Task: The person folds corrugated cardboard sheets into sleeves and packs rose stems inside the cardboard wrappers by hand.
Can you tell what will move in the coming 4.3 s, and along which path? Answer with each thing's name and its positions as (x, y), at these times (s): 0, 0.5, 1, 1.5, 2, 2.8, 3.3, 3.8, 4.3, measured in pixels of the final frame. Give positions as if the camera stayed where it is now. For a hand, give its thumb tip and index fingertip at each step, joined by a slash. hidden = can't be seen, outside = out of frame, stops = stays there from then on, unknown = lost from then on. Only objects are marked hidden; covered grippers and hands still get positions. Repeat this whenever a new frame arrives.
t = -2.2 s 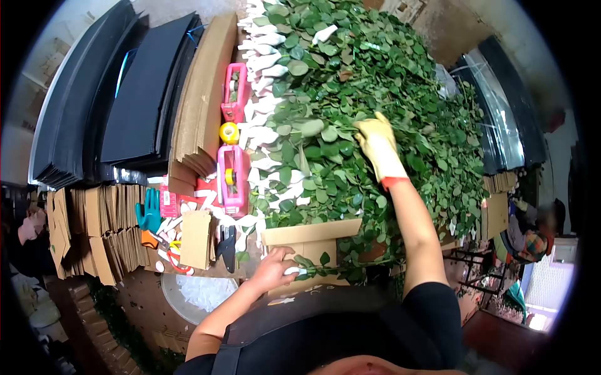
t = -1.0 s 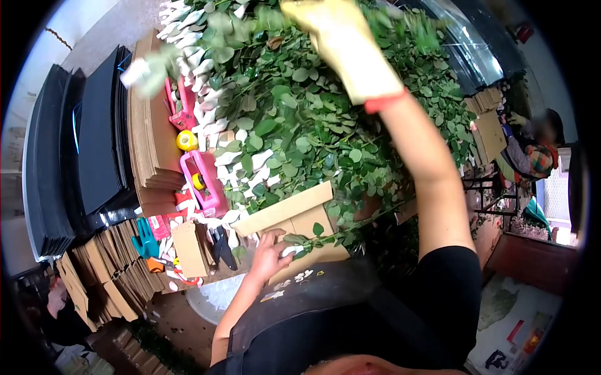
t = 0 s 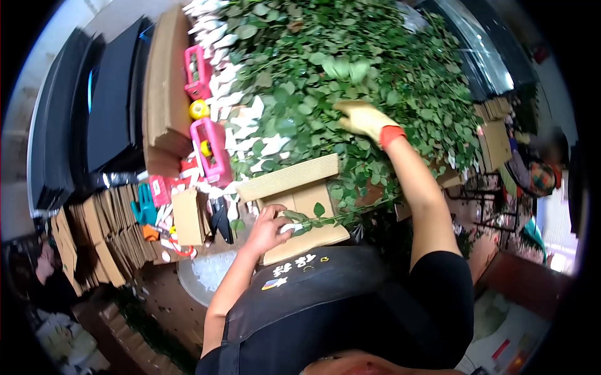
leafy rose stem with white bud net: (343, 94) (317, 85) (336, 97) (347, 196) (348, 202) stops
leafy rose stem with pale bud: hidden hidden hidden hidden hidden (327, 83) (348, 97) hidden hidden
leafy rose stem with white bud net: hidden hidden hidden hidden hidden hidden hidden (354, 105) (357, 139)
left hand: (290, 232)/(289, 223) (290, 232)/(288, 224) (291, 232)/(289, 224) (291, 233)/(286, 205) (288, 231)/(285, 214) (287, 223)/(286, 216) stops
right hand: (341, 120)/(338, 107) (340, 94)/(337, 84) (395, 104)/(373, 89) (374, 189)/(365, 181) (369, 199)/(362, 185) (362, 76)/(354, 68) (380, 102)/(381, 95) (386, 122)/(382, 105) (417, 157)/(408, 144)

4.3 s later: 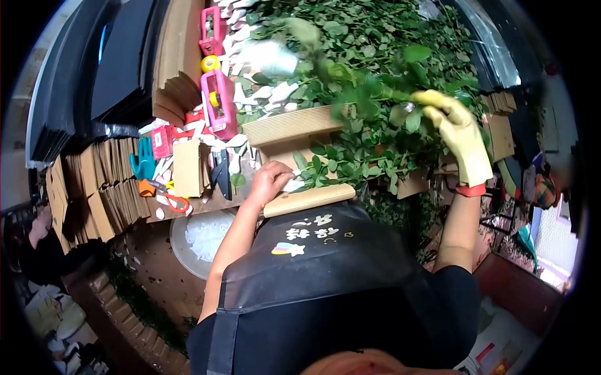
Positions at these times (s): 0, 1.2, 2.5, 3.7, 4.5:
leafy rose stem with white bud net: (371, 86) (360, 158) hidden hidden hidden
leafy rose stem with white bud net: hidden (398, 69) (342, 164) hidden hidden
leafy rose stem with white bud net: hidden hidden hidden (375, 61) (328, 159)
left hand: (291, 176)/(289, 172) (289, 167)/(288, 163) (290, 165)/(275, 150) (290, 166)/(283, 152) (290, 162)/(282, 148)
right hand: (428, 111)/(419, 98) (419, 66)/(415, 58) (368, 144)/(366, 143) (421, 72)/(418, 65) (341, 164)/(335, 149)

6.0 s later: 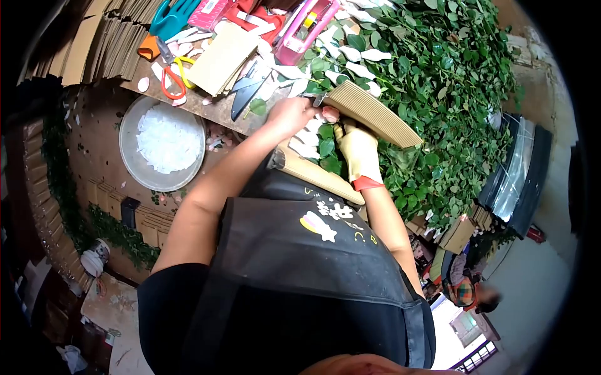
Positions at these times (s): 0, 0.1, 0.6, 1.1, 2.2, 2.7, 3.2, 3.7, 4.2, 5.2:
bunch of white bud nets: (308, 133) (309, 134) (305, 131) (304, 136) (301, 138) (257, 133) (293, 143) (150, 146) hidden hidden
left hand: (316, 113)/(306, 112) (316, 113)/(308, 114) (301, 102)/(301, 111) (307, 127)/(294, 125) (301, 138)/(294, 136) (256, 129)/(251, 126) (294, 142)/(287, 141) (179, 153)/(173, 143) (301, 151)/(304, 107) (306, 142)/(307, 115)
right hand: (335, 127)/(344, 116) (334, 127)/(344, 116) (336, 125)/(347, 113) (330, 139)/(345, 119) (326, 146)/(342, 131) (344, 148)/(355, 130) (325, 157)/(320, 154) (319, 154)/(315, 149) (320, 153)/(319, 151) (323, 137)/(324, 136)

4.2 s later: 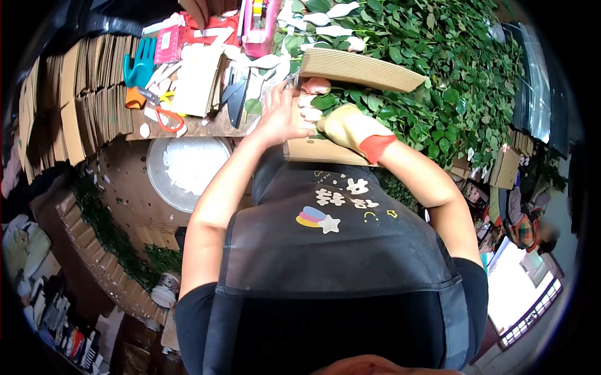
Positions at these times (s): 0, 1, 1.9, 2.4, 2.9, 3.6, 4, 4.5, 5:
large corrugated cardboard sheet: hidden hidden hidden hidden hidden outside outside (361, 62) (352, 75)
left hand: (310, 132)/(295, 89) (312, 122)/(302, 96) (313, 110)/(292, 83) (312, 101)/(304, 87) (309, 104)/(304, 87) (312, 101)/(292, 79) (292, 122)/(281, 85) (301, 117)/(301, 113) (296, 121)/(282, 131)
right hand: (328, 128)/(328, 126) (325, 111)/(327, 109) (331, 103)/(332, 98) (333, 101)/(329, 89) (327, 99)/(320, 87) outside (474, 74)/(461, 33) (403, 120)/(398, 115) (362, 125)/(356, 117)

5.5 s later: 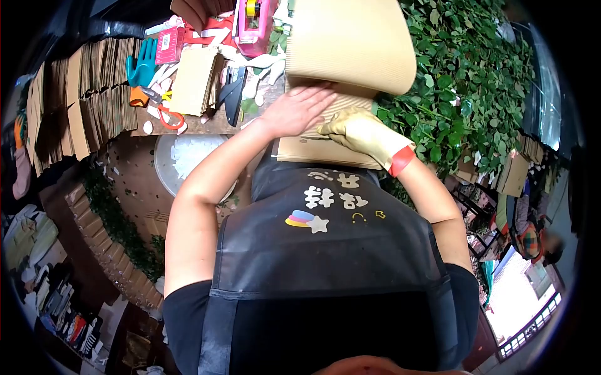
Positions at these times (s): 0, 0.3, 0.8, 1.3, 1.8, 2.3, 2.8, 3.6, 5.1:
small cardboard piece: (193, 81) (193, 81) (193, 81) (193, 81) (193, 81) (193, 81) (182, 91) (309, 110) (333, 105)
left hand: (325, 123)/(336, 97) (324, 120)/(327, 98) (318, 120)/(336, 94) (323, 119)/(331, 92) (322, 119)/(334, 92) (326, 113)/(333, 86) (325, 110)/(328, 83) (287, 108)/(290, 92) (304, 118)/(310, 110)
right hand: (334, 135)/(326, 132) (323, 98)/(316, 70) (304, 140)/(293, 129) (347, 124)/(350, 121) (391, 131)/(389, 121) (201, 117)/(165, 92) (201, 95)/(187, 85) (325, 105)/(336, 118) (434, 50)/(436, 48)

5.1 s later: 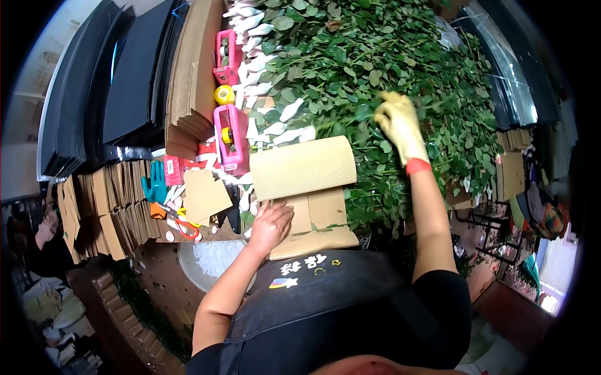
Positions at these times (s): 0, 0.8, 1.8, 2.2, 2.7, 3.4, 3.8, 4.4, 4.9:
leafy rose stem with white bud net: (366, 114) (355, 219) (352, 219) (352, 219) (352, 219) (352, 219) hidden hidden hidden
leafy rose stem with white bud net: hidden hidden (391, 131) (355, 219) (359, 216) (359, 216) hidden hidden hidden
leafy rose stem with white bud net: hidden hidden hidden hidden (366, 149) (384, 129) (355, 208) (356, 203) hidden
leafy rose stem with white bud net: hidden hidden hidden hidden hidden hidden hidden (356, 93) (359, 195)
left hand: (289, 220)/(292, 213) (297, 240)/(284, 197) (289, 236)/(295, 227) (289, 234)/(293, 209) (291, 236)/(296, 214) (290, 231)/(294, 214) (294, 224)/(292, 204) (295, 214)/(291, 205) (294, 210)/(287, 194)
right hand: (380, 118)/(381, 114) (365, 225)/(367, 224) (426, 155)/(426, 144) (407, 208)/(395, 202) (385, 149)/(385, 141) (415, 156)/(409, 142) (370, 215)/(360, 200) (380, 106)/(385, 105) (397, 190)/(390, 185)

